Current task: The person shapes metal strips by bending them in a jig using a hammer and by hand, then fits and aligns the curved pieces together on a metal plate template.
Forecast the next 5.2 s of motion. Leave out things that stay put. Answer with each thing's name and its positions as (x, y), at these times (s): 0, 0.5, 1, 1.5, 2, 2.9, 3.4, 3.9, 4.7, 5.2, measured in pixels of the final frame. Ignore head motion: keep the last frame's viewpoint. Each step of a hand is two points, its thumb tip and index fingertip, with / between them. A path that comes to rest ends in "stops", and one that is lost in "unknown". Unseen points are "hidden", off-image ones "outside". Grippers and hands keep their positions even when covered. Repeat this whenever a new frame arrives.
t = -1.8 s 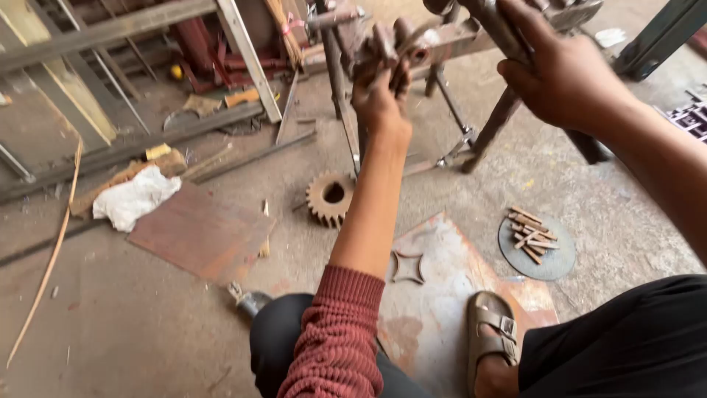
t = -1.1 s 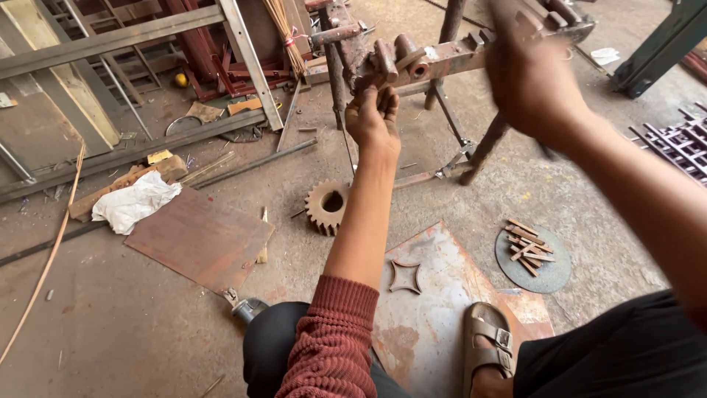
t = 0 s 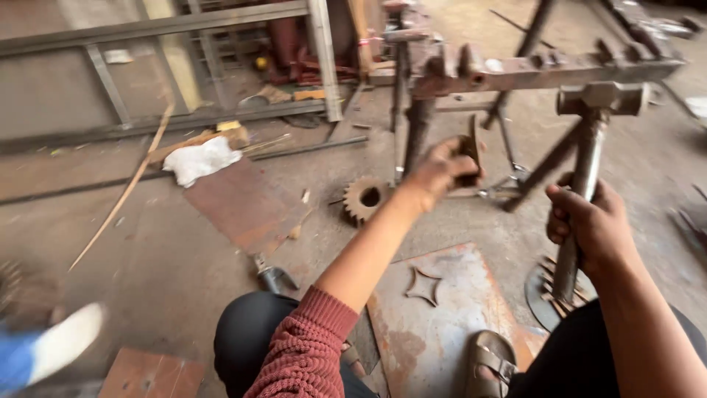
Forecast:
steel-handled hammer: (587, 166) (561, 177) (540, 186) (579, 198) (582, 207) (575, 198) (631, 57) (558, 56) outside (671, 14)
curved metal strip: (473, 147) (496, 182) (516, 185) (527, 199) (490, 97) (489, 61) (491, 55) (491, 54) (490, 59) (483, 61)
left hand: (478, 160)/(485, 147) (510, 200)/(503, 204) (502, 197)/(500, 170) (501, 193)/(495, 196) (479, 115)/(464, 136) (472, 83)/(457, 89) (474, 77)/(458, 85) (475, 75)/(455, 84) (470, 77)/(456, 72) (465, 77)/(456, 65)

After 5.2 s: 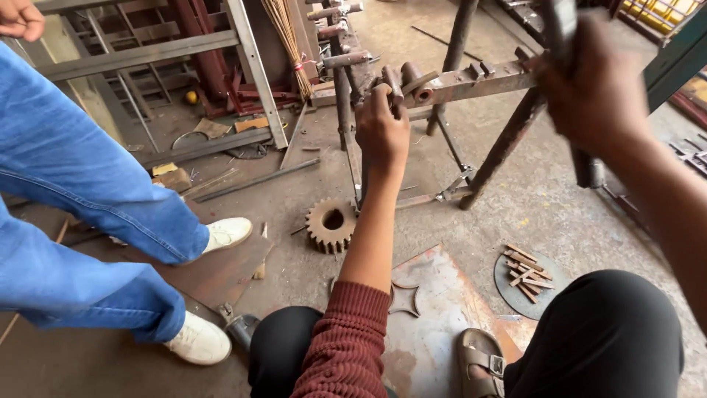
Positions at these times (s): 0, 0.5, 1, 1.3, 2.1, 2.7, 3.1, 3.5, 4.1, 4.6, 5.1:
steel-handled hammer: (561, 39) (555, 45) (550, 51) (573, 69) (528, 179) (487, 272) (470, 309) (457, 300) stops
curved metal strip: (412, 85) (411, 88) (404, 86) (403, 86) (417, 98) (432, 201) (402, 286) (403, 300) stops
left hand: (398, 101)/(387, 90) (396, 102)/(384, 95) (390, 105)/(379, 95) (389, 108)/(377, 95) (408, 121)/(402, 120) (420, 209)/(416, 202) (394, 288)/(395, 284) (389, 298)/(391, 295) (389, 300)/(391, 298) (383, 300)/(389, 293) (383, 302)/(387, 299)

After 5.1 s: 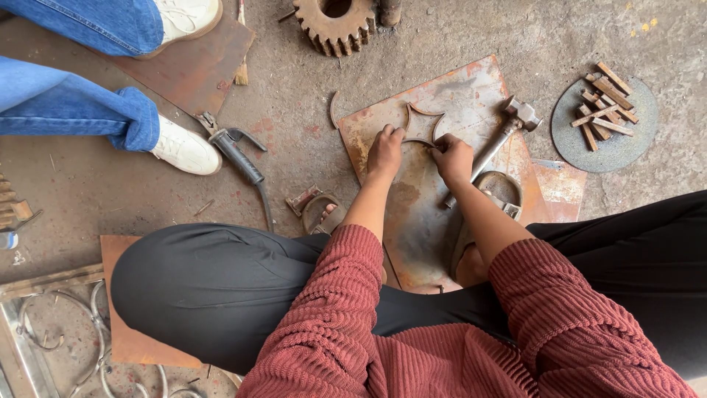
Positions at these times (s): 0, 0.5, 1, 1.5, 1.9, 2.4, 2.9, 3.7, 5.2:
steel-handled hammer: (495, 146) (495, 146) (495, 146) (495, 146) (495, 146) (495, 146) (495, 146) (501, 171) hidden
curved metal strip: (418, 140) (415, 140) (417, 141) (417, 141) (417, 141) (414, 139) (416, 140) outside hidden
left hand: (394, 140)/(400, 136) (388, 141)/(399, 129) (391, 140)/(395, 137) (391, 140)/(397, 137) (390, 140)/(398, 136) (385, 142)/(395, 121) (395, 139)/(400, 136) outside unknown
right hand: (432, 150)/(437, 144) (435, 154)/(441, 141) (433, 153)/(439, 146) (432, 152)/(440, 147) (434, 153)/(441, 147) (444, 154)/(446, 142) (448, 154)/(448, 143) (483, 179)/(529, 155) unknown

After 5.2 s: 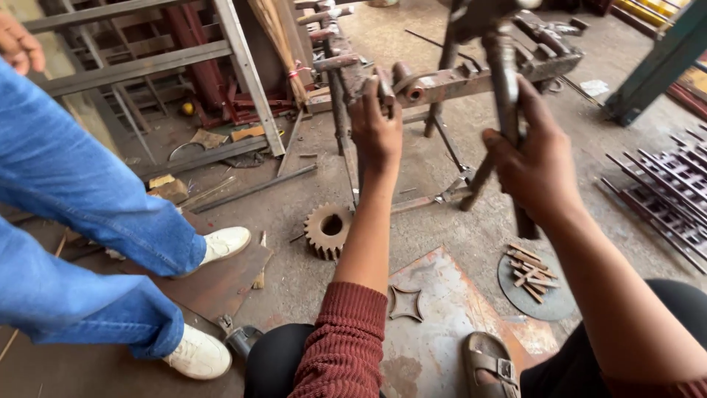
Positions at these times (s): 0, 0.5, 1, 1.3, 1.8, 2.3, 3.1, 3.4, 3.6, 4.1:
steel-handled hammer: (507, 99) (492, 97) (493, 90) (566, 78) (512, 78) (495, 109) (481, 329) (454, 322) stops
curved metal strip: (400, 85) (415, 81) (400, 93) (400, 86) (400, 92) (395, 95) (409, 298) (392, 292) (397, 296) (402, 311)
left hand: (397, 100)/(378, 81) (395, 98)/(380, 77) (387, 105)/(372, 81) (382, 110)/(364, 87) (385, 115)/(363, 93) (383, 119)/(358, 97) (399, 299)/(396, 294) (386, 292)/(385, 291) (385, 301)/(382, 297) (386, 310)/(390, 304)
right hand: (486, 139)/(516, 77) (482, 124)/(500, 67) (505, 109)/(516, 57) (545, 99)/(576, 27) (496, 95)/(505, 59) (482, 139)/(499, 90) (465, 303)/(467, 313) (457, 293)/(463, 295) (422, 304)/(425, 289) (414, 316)/(413, 311)

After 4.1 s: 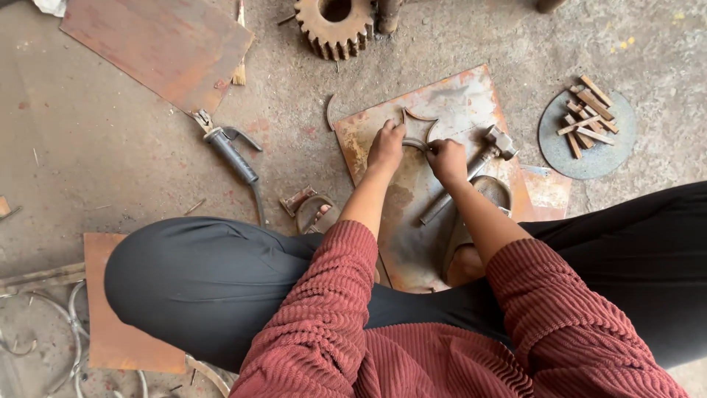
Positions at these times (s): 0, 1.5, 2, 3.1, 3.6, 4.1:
left hand: (395, 137)/(401, 131) (389, 141)/(392, 136) (379, 150)/(389, 130) (383, 147)/(392, 143) stops

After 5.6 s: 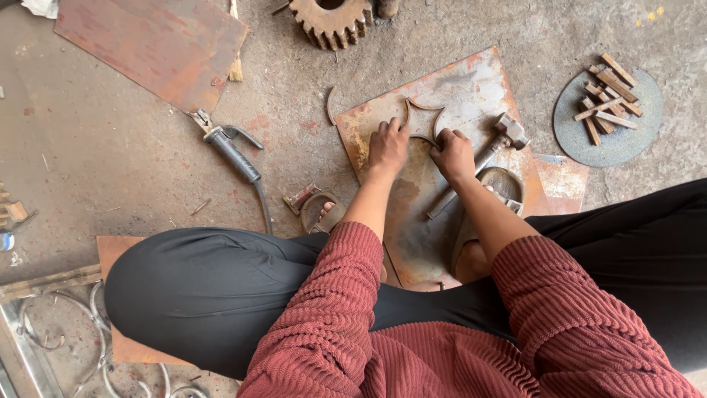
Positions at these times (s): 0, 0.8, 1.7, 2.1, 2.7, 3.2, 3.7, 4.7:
steel-handled hammer: (482, 161) (482, 161) (482, 161) (463, 171) (442, 123) (362, 126) (345, 130) (431, 135)
curved metal strip: (419, 137) hidden (420, 148) (396, 134) (320, 110) (294, 116) (296, 118) (289, 103)
left hand: (399, 136)/(402, 132) (421, 148)/(421, 149) (414, 146)/(416, 145) (388, 137)/(388, 130) (312, 124)/(309, 122) (294, 124)/(288, 119) (293, 125)/(291, 122) (300, 119)/(288, 112)
right hand: (434, 150)/(440, 142) (418, 159)/(427, 152) (450, 167)/(458, 149) (473, 173)/(491, 149) (429, 111)/(457, 83) (331, 155)/(341, 154) (328, 145)/(333, 137) (408, 157)/(410, 159)

